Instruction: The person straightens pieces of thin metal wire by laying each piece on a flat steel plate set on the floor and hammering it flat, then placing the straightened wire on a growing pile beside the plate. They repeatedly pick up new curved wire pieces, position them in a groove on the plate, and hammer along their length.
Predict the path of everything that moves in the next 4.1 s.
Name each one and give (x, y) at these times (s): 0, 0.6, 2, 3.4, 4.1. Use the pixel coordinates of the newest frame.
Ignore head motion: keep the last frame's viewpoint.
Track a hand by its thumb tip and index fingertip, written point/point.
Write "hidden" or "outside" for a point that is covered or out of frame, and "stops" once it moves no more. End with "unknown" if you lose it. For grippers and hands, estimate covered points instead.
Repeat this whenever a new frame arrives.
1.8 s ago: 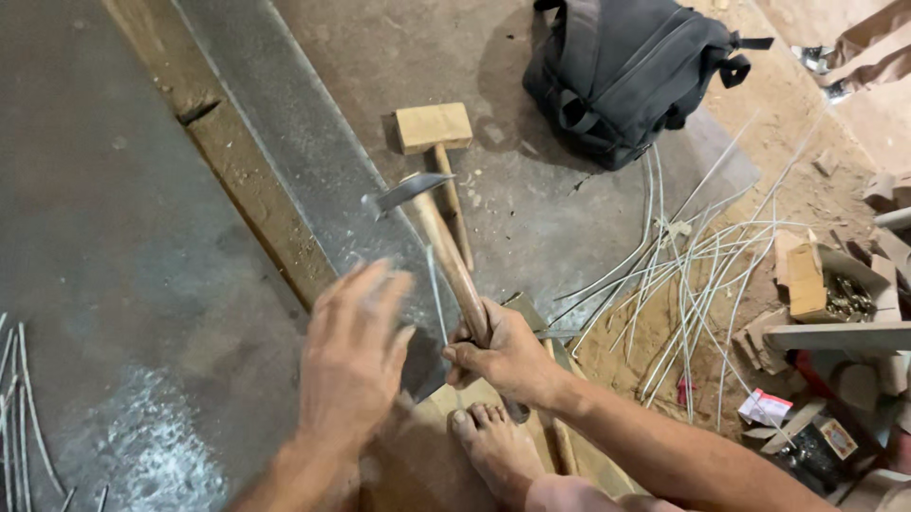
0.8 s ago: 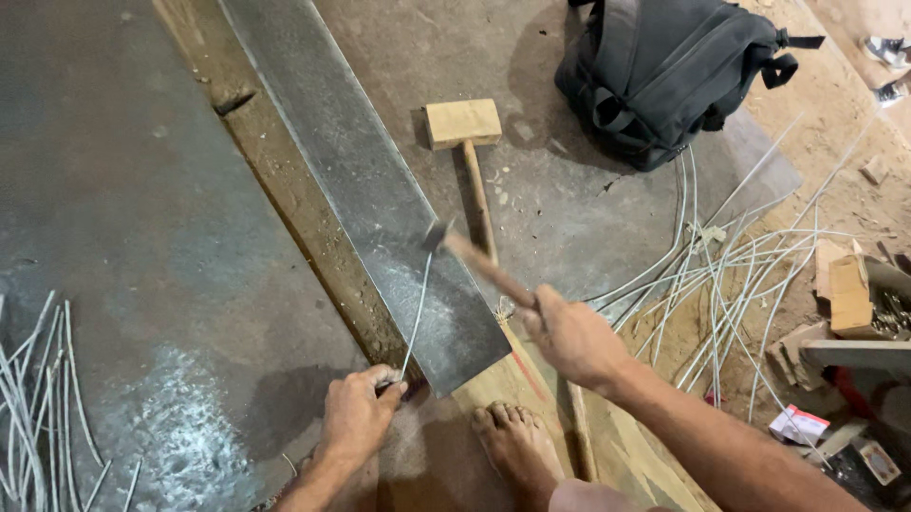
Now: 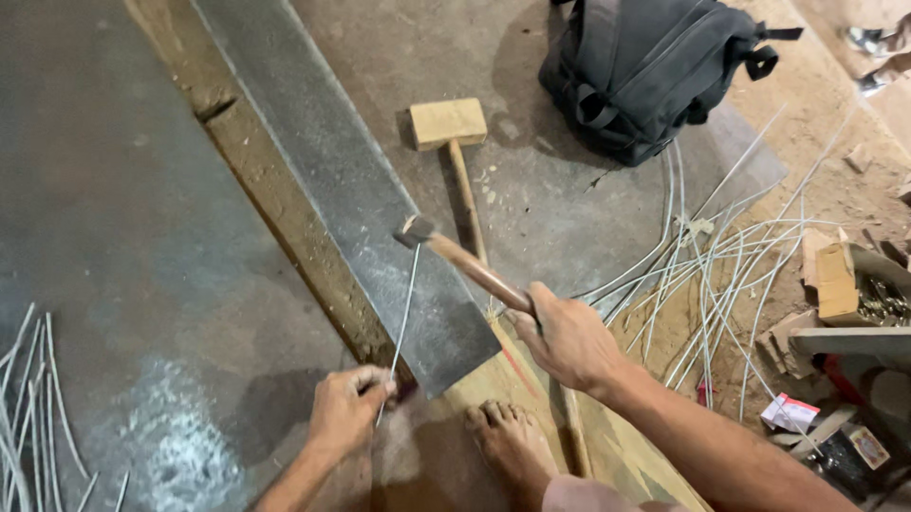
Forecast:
metal hammer with wooden handle: (474, 270) (476, 295) (467, 267) (514, 304) (509, 316)
thin metal wire piece: (404, 324) (406, 313) (399, 326) (281, 335) (278, 371)
left hand: (391, 381)/(389, 373) (399, 364)/(404, 359) (398, 372)/(400, 366) (305, 389)/(298, 383) outside
right hand: (512, 320)/(535, 311) (521, 342)/(543, 330) (492, 299)/(521, 292) (546, 349)/(558, 339) (545, 355)/(560, 348)

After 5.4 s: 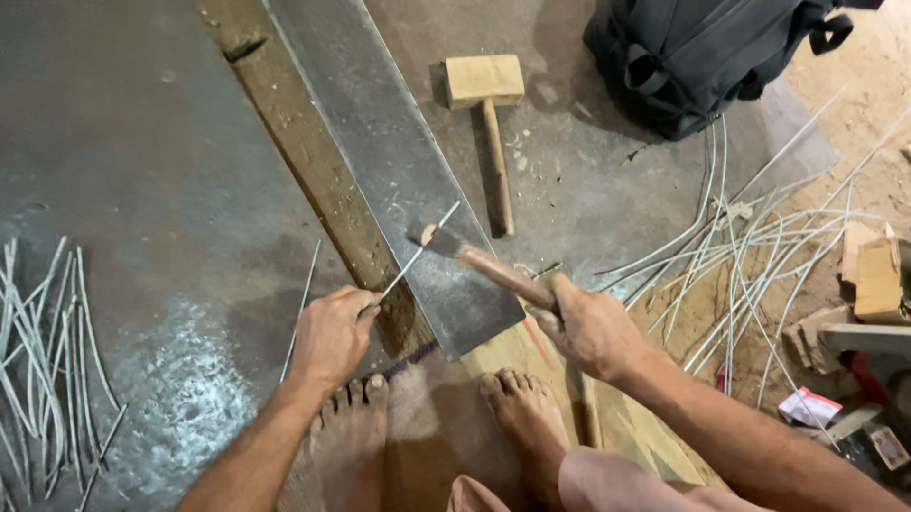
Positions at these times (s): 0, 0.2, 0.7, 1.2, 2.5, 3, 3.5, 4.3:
metal hammer with wooden handle: (498, 272) (492, 264) (464, 247) (519, 211) (502, 272) (490, 316) (501, 209) (525, 273)
thin metal wire piece: (410, 265) (418, 252) (480, 329) (477, 285) (427, 289) (429, 283) (427, 284) (270, 334)
left hand: (377, 311)/(379, 297) (381, 302)/(383, 289) (448, 334)/(458, 314) (459, 354)/(461, 344) (418, 339)/(419, 333) (418, 331)/(421, 327) (417, 333)/(419, 330) (93, 376)/(72, 381)
right hand: (538, 306)/(557, 291) (534, 310)/(561, 297) (500, 336)/(506, 316) (478, 287)/(489, 279) (537, 314)/(560, 303) (527, 345)/(549, 324) (535, 265)/(563, 265) (549, 319)/(571, 316)

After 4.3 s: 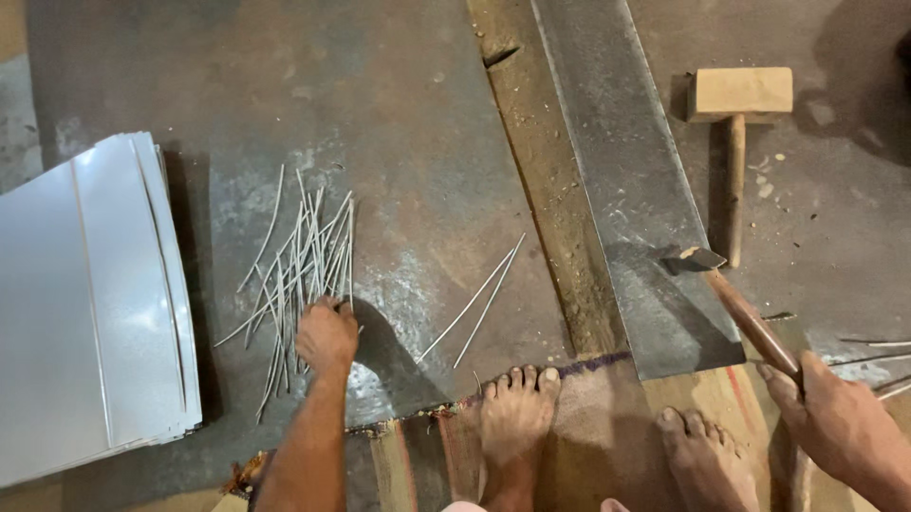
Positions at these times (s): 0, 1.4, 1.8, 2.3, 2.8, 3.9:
metal hammer with wooden handle: (746, 317) (810, 289) (780, 310) (760, 292) (729, 315) (757, 263)
thin metal wire piece: hidden (610, 280) (616, 296) (622, 290) (633, 286) (708, 351)
left hand: (343, 303)/(330, 303) (561, 326)/(560, 315) (551, 337)/(558, 329) (558, 333)/(567, 323) (581, 325)/(578, 325) (676, 348)/(688, 304)
right hand: (770, 379)/(802, 385) (833, 352)/(839, 354) (813, 373)/(833, 362) (800, 368)/(834, 370) (781, 386)/(824, 392) (713, 356)/(723, 339)

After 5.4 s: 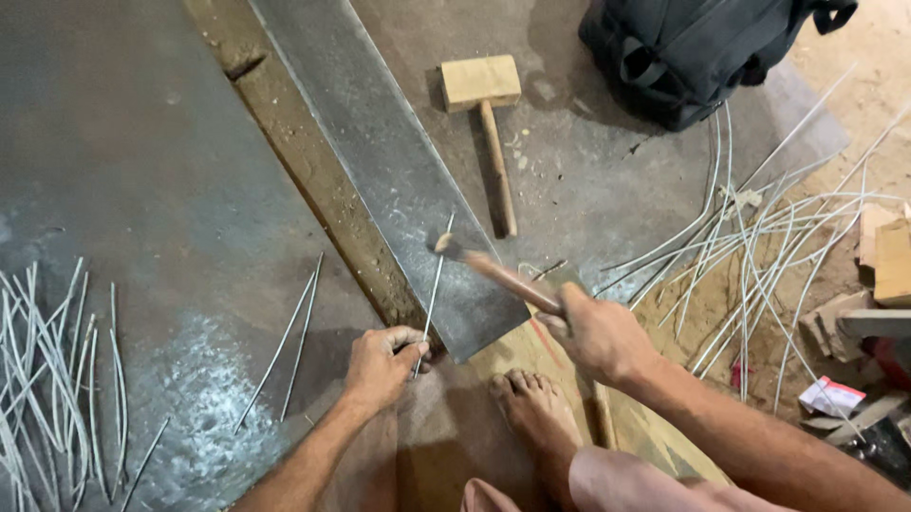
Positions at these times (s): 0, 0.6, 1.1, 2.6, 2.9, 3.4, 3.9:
metal hammer with wooden handle: (505, 279) (501, 306) (501, 247) (528, 282) (558, 248) (526, 259) (507, 293)
thin metal wire piece: (433, 296) (439, 279) (443, 300) (332, 324) stops
thin metal wire piece: hidden hidden hidden (163, 304) (414, 284) (424, 279) (440, 276)
left hand: (423, 346)/(426, 341) (428, 337)/(428, 332) (425, 353)/(426, 352) (182, 353)/(180, 339) (383, 325)/(385, 309) (380, 325)/(391, 311) (390, 316)/(401, 301)
right hand: (547, 320)/(574, 311) (548, 346)/(572, 334) (545, 294)/(568, 283) (561, 327)/(574, 317) (587, 297)/(603, 300) (563, 306)/(588, 299) (547, 333)/(580, 324)

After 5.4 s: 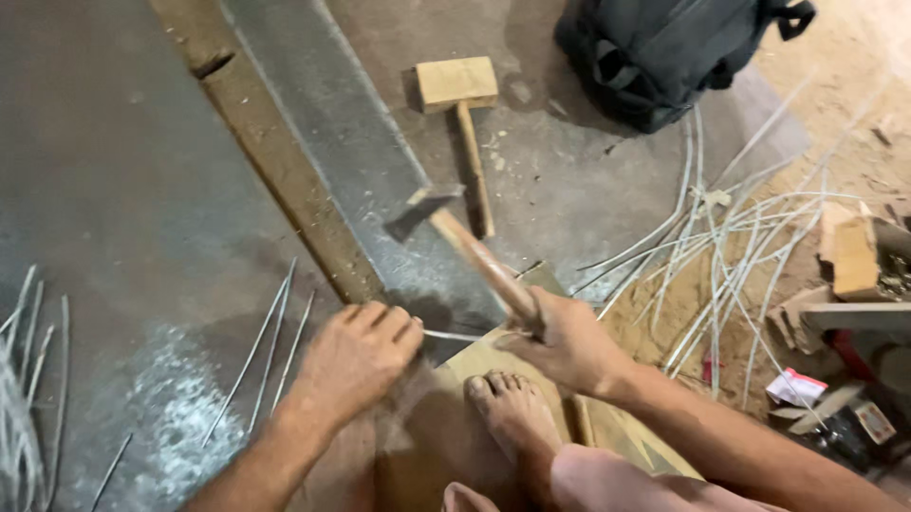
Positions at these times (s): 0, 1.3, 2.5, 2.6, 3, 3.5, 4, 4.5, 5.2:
metal hammer with wooden handle: (477, 259) (483, 297) (497, 233) (508, 275) (495, 292) (492, 285) (489, 279) (502, 273) (472, 272)
thin metal wire piece: (446, 336) (417, 305) (414, 304) (415, 312) (410, 290) (247, 373) stops
thin metal wire piece: (64, 398) (64, 398) (64, 398) (64, 398) (64, 398) (64, 398) (56, 364) (339, 295) (394, 290)
left hand: (400, 344)/(410, 326) (412, 349)/(413, 350) (414, 347)/(418, 348) (413, 345)/(418, 348) (403, 347)/(400, 343) (79, 449)/(66, 445) (56, 433)/(41, 436) (322, 348)/(323, 336) (368, 351)/(369, 339)
right hand: (502, 338)/(514, 311) (530, 343)/(555, 336) (533, 290)/(550, 277) (532, 315)/(548, 295) (561, 340)/(559, 316) (476, 397)/(478, 355) (517, 326)/(536, 317) (543, 318)/(553, 321) (515, 308)/(544, 296)

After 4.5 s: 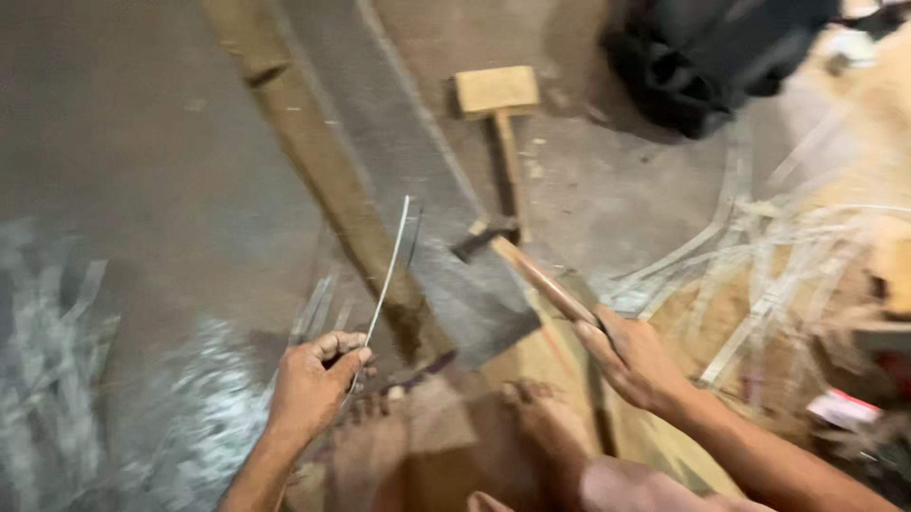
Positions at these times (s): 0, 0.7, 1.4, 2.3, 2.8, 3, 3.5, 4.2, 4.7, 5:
metal hammer with wooden handle: (541, 282) (511, 280) (525, 258) (512, 289) (513, 220) (521, 213) (554, 233) (551, 223) (559, 219) (549, 217)
thin metal wire piece: (382, 299) (434, 296) (433, 294) (425, 316) (501, 307) (494, 297) (453, 298) stops
left hand: (363, 350)/(363, 338) (405, 355)/(406, 342) (405, 345)/(410, 336) (404, 336)/(406, 328) (476, 330)/(465, 292) (483, 377)/(482, 370) (440, 366)/(430, 359) (448, 367)/(449, 367) stops
right hand: (583, 328)/(592, 332) (555, 318)/(584, 307) (575, 306)/(598, 299) (561, 342)/(590, 332) (500, 319)/(512, 310) (493, 303)/(506, 292) (590, 313)/(603, 298) (590, 299)/(607, 298) (589, 290)/(601, 289) (582, 284)/(597, 285)

